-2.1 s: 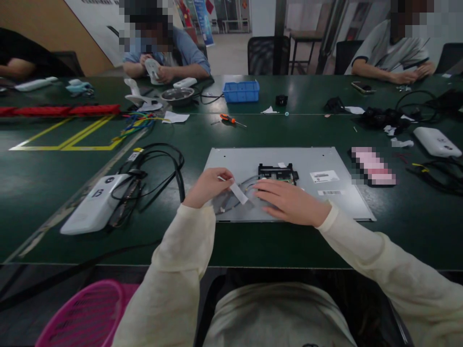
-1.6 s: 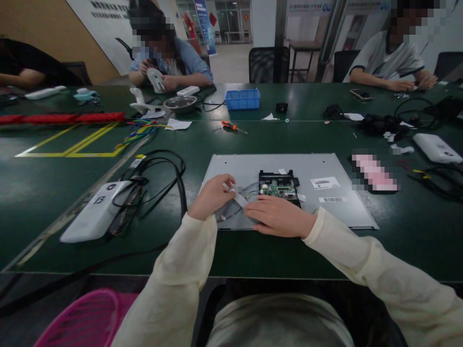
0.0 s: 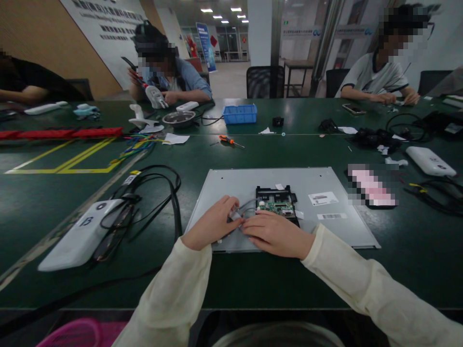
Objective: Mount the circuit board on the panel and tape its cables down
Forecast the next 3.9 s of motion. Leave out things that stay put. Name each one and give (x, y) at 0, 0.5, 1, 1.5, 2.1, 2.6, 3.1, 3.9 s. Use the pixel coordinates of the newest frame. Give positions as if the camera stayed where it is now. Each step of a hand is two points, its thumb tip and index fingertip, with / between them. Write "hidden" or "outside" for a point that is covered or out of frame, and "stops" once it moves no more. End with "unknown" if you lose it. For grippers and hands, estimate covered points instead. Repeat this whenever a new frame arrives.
long white tape strip: (236, 215) (235, 215) (235, 210) (234, 209) (234, 204) (234, 203) (234, 203) hidden
left hand: (241, 220)/(240, 211) (239, 219)/(243, 210) (241, 212)/(243, 205) (238, 212)/(242, 204) (238, 208)/(242, 200) (317, 237)/(317, 236) (318, 212)/(324, 207) (242, 185)/(244, 178)
right hand: (251, 241)/(241, 237) (248, 257)/(240, 236) (246, 249)/(240, 229) (243, 248)/(239, 229) (243, 241)/(238, 223) (255, 214)/(246, 210) (245, 217)/(240, 217) (242, 239)/(235, 219)

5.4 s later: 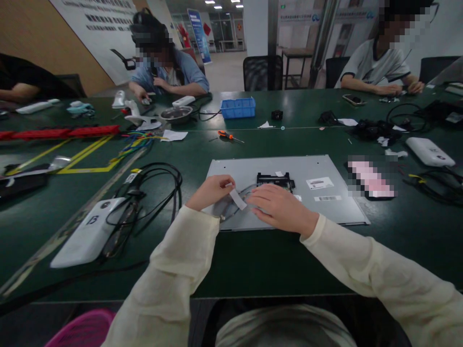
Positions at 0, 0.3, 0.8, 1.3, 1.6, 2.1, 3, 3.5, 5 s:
long white tape strip: (237, 199) (235, 193) (229, 183) (227, 187) stops
small white tape piece: (298, 198) (298, 198) (297, 196) (300, 195) (308, 185) hidden hidden hidden (300, 187)
small white tape piece: (279, 173) (279, 173) (279, 173) (279, 173) (279, 173) (281, 174) (304, 177) stops
left hand: (234, 187)/(235, 189) (229, 183)/(233, 184) (236, 179)/(238, 170) (268, 206)/(276, 190) (270, 206)/(276, 189) (270, 207)/(275, 191) (270, 207)/(277, 188) (240, 184)/(241, 177) (270, 208)/(276, 190)
right hand: (254, 213)/(248, 208) (299, 189)/(295, 187) (301, 197)/(299, 196) (302, 196)/(300, 195) (307, 188)/(306, 188) (279, 178)/(277, 173) (309, 177)/(305, 175) (310, 182)/(305, 179) (305, 187)/(303, 187)

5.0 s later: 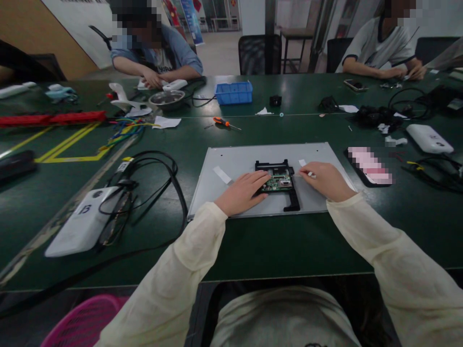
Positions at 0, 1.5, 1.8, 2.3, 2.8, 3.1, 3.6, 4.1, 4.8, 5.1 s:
small white tape piece: (297, 174) (296, 184) (296, 184) (299, 182) (296, 181) (296, 184) stops
right hand: (302, 174)/(300, 175) (300, 184)/(296, 184) (296, 183)/(297, 184) (303, 181)/(299, 182) (301, 180)/(295, 181) (299, 180)/(293, 181) (298, 188)/(296, 183) (300, 187)/(295, 179) (299, 186)/(294, 180) (301, 186)/(297, 184)

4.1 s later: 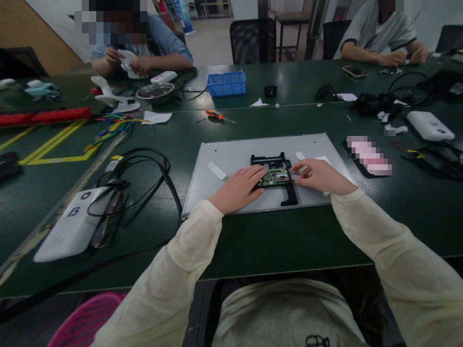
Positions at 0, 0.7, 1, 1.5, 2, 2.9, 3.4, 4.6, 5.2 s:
small white tape piece: (300, 155) (300, 155) (300, 155) (300, 155) (300, 155) (295, 156) (269, 155) stops
left hand: (263, 190)/(269, 172) (263, 190)/(269, 172) (264, 190)/(269, 171) (263, 190)/(269, 172) (263, 190)/(269, 172) (263, 190)/(269, 172) (263, 190)/(268, 173) (215, 168)/(213, 156) (219, 163)/(218, 162)
right hand: (297, 181)/(291, 172) (296, 180)/(291, 174) (298, 180)/(294, 177) (295, 178)/(294, 178) (298, 170)/(296, 170) (298, 155)/(296, 155) (272, 156)/(272, 159) (282, 181)/(273, 177) (281, 184)/(270, 180)

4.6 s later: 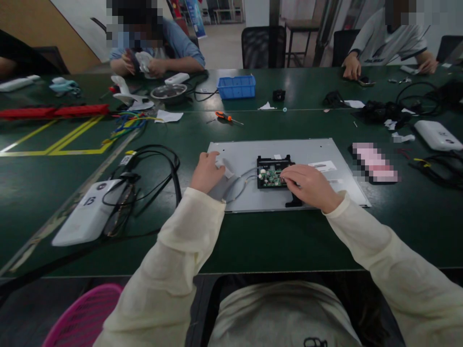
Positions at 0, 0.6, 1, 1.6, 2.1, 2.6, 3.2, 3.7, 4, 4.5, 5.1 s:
long white tape strip: (224, 168) (232, 166) (244, 187) (242, 188) (240, 188) (242, 190) (242, 190) (243, 190) (244, 191) (245, 190) hidden
left hand: (223, 167)/(221, 154) (228, 161)/(227, 160) (240, 183)/(236, 180) (237, 182)/(235, 181) (237, 176)/(237, 171) (245, 189)/(238, 184) (242, 187)/(236, 184) (238, 183)/(234, 187) (238, 184)/(232, 187) (251, 179)/(245, 179) (254, 187)/(251, 189)
right hand: (287, 182)/(279, 178) (286, 184)/(276, 180) (272, 201)/(260, 189) (257, 221)/(249, 201) (257, 221)/(248, 201) (256, 222)/(247, 200) (257, 217)/(248, 201) (260, 215)/(250, 203) (262, 214)/(253, 206) (298, 173)/(289, 165) (299, 184)/(298, 181)

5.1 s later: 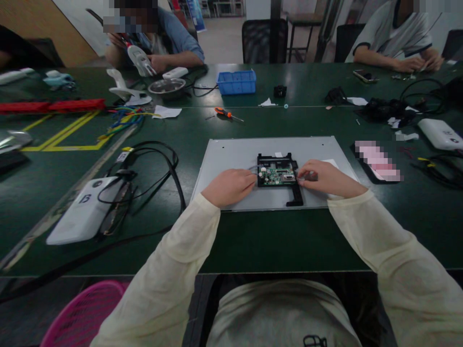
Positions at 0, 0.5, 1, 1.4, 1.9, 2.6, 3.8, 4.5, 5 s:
small white tape piece: (300, 179) (312, 166) hidden hidden hidden hidden hidden hidden hidden
small white tape piece: (279, 154) (279, 154) (279, 154) (278, 155) (300, 158) (298, 155) (298, 155) (296, 156) (292, 157)
left hand: (255, 185)/(251, 188) (240, 177)/(239, 178) (265, 188)/(275, 177) (264, 190)/(275, 179) (264, 190)/(275, 179) (263, 188)/(270, 165) (260, 188)/(265, 171) stops
right hand: (300, 183)/(299, 180) (315, 167)/(314, 168) (292, 163)/(286, 158) (281, 157)/(277, 157) (307, 156)/(298, 155) (303, 166)/(294, 162) (301, 164)/(293, 160) (302, 162)/(298, 157) (297, 156)/(294, 156)

